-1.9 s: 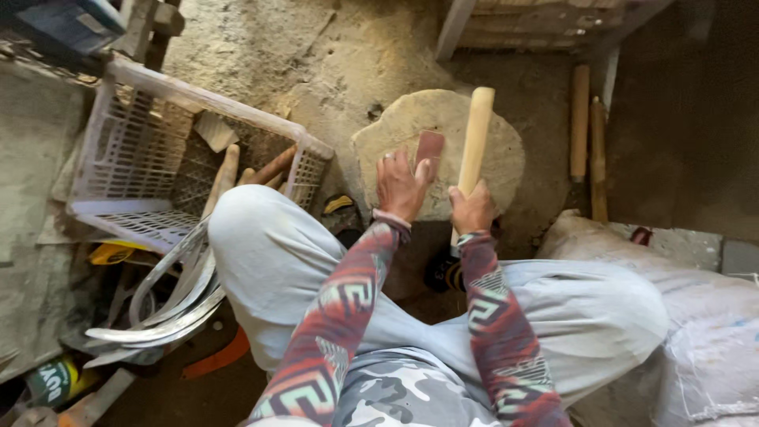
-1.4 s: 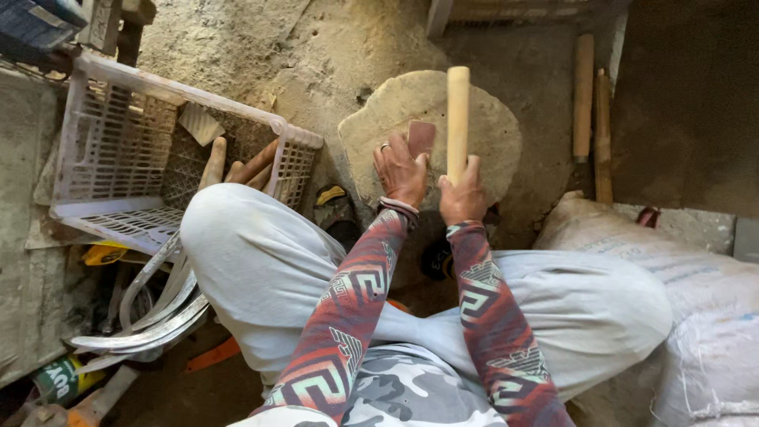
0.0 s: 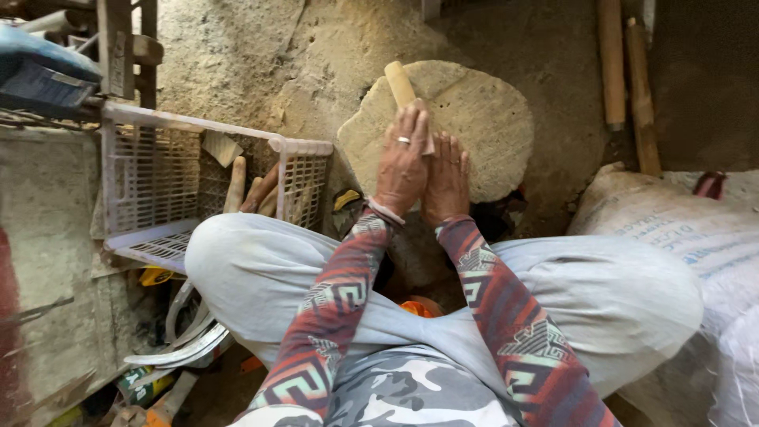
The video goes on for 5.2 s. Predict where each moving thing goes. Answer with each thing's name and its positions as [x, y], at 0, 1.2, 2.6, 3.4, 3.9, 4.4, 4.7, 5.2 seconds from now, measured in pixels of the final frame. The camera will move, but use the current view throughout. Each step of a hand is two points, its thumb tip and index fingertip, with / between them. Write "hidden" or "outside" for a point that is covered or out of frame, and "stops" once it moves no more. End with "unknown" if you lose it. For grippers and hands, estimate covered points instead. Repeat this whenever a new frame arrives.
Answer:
pale wooden tool handle: [415, 121] [422, 119] [428, 130] [425, 136] [424, 134] [429, 134] [424, 124] [435, 137]
reddish-brown sandpaper piece: [425, 133] hidden hidden [438, 152] [437, 149] [437, 147] [436, 146] hidden
left hand: [419, 147]/[421, 112] [424, 98]/[416, 63] [428, 97]/[418, 64] [444, 141]/[434, 109] [440, 146]/[432, 115] [433, 122]/[432, 92] [437, 145]/[436, 117] [423, 110]/[417, 72]
right hand: [428, 178]/[438, 140] [428, 182]/[441, 142] [432, 185]/[453, 143] [434, 192]/[446, 150] stops

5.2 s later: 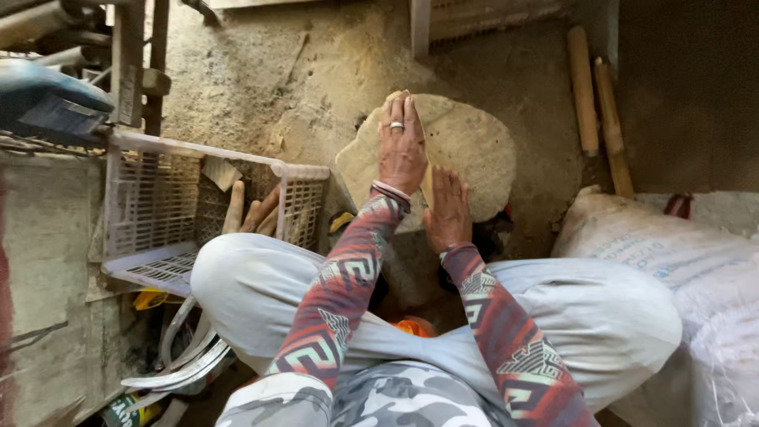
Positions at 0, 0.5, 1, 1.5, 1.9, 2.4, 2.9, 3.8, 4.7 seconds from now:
pale wooden tool handle: [425, 161] [418, 161] [421, 160] [417, 155] [420, 152] [418, 148] [424, 167] [418, 172] [419, 178]
left hand: [413, 136]/[407, 102] [420, 134]/[407, 103] [414, 129]/[401, 96] [424, 148]/[412, 113] [427, 146]/[417, 112] [428, 161]/[417, 130] [414, 127]/[405, 93] [416, 134]/[402, 104] [419, 152]/[405, 121]

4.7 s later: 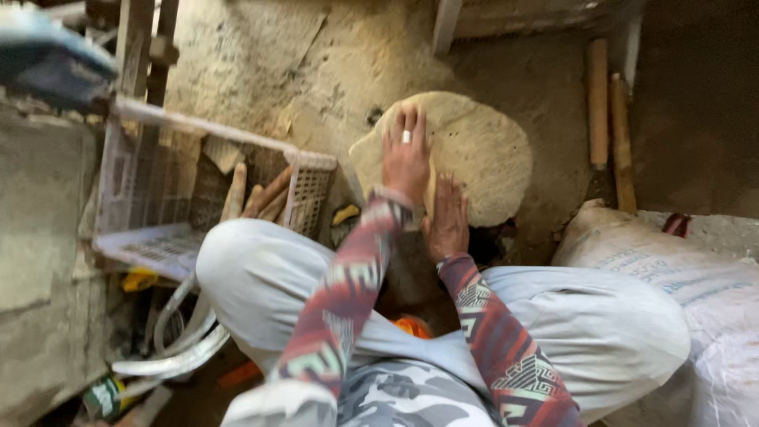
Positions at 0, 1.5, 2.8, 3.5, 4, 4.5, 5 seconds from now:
pale wooden tool handle: [428, 170] [431, 159] [440, 147] [437, 151] [436, 143] [438, 140] [435, 146]
left hand: [432, 143]/[421, 110] [432, 122]/[430, 87] [436, 116]/[434, 80] [437, 150]/[439, 116] [449, 164]/[443, 125] [444, 148]/[444, 112] [434, 148]/[434, 110]

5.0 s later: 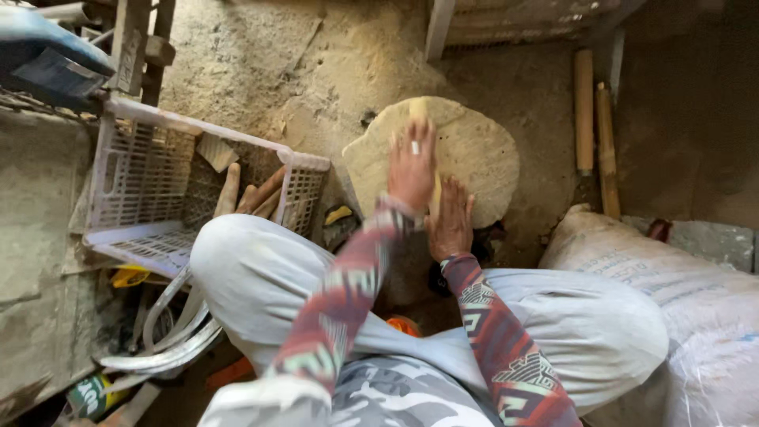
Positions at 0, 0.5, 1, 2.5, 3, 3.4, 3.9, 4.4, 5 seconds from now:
pale wooden tool handle: [429, 160] [426, 151] [420, 151] [414, 161] [418, 174] [419, 167] [412, 160] [413, 167] [409, 170]
left hand: [428, 162]/[428, 126] [434, 170]/[433, 136] [436, 178]/[430, 143] [424, 180]/[423, 147] [417, 164]/[412, 133] [411, 148]/[408, 116] [427, 175]/[419, 140] [408, 139]/[401, 109] [416, 169]/[410, 136]
right hand: [426, 218]/[445, 182] [425, 215]/[444, 178] [424, 217]/[439, 181] [412, 225]/[428, 193] [421, 221]/[430, 186] [419, 223]/[434, 184] [419, 222]/[432, 184] [417, 229]/[430, 187] [418, 227]/[427, 190]

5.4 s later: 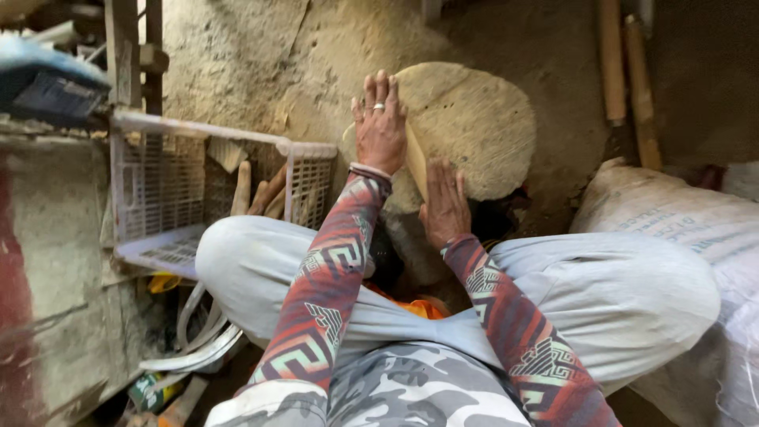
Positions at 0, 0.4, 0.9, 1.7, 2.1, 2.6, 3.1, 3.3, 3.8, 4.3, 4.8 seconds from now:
pale wooden tool handle: [410, 145] [404, 126] [402, 114] [400, 128] [395, 131] [396, 134] [396, 137] [399, 148] [398, 157] [392, 155] [394, 152]
left hand: [401, 107]/[391, 77] [420, 153]/[409, 117] [406, 126]/[399, 91] [397, 106]/[386, 77] [395, 124]/[387, 92] [406, 158]/[396, 130] [407, 159]/[398, 128] [390, 115]/[376, 89] [387, 117]/[374, 87] [384, 117]/[367, 89] [378, 130]/[374, 97]

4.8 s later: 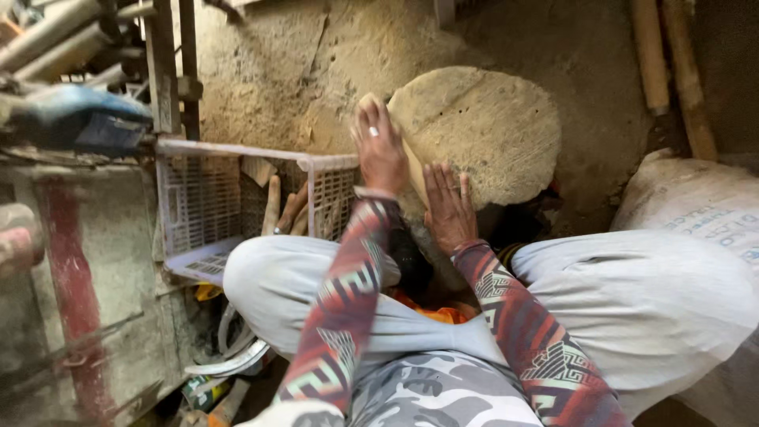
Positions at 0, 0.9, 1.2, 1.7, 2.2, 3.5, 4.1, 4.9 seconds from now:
pale wooden tool handle: [406, 154] [400, 152] [397, 145] [394, 142] [398, 144] [395, 148] [398, 146] [388, 138]
left hand: [390, 133]/[383, 102] [382, 104]/[365, 77] [414, 159]/[401, 130] [410, 155]/[396, 124] [387, 119]/[372, 94] [420, 167]/[403, 140] [399, 119]/[382, 92] [415, 162]/[400, 134]

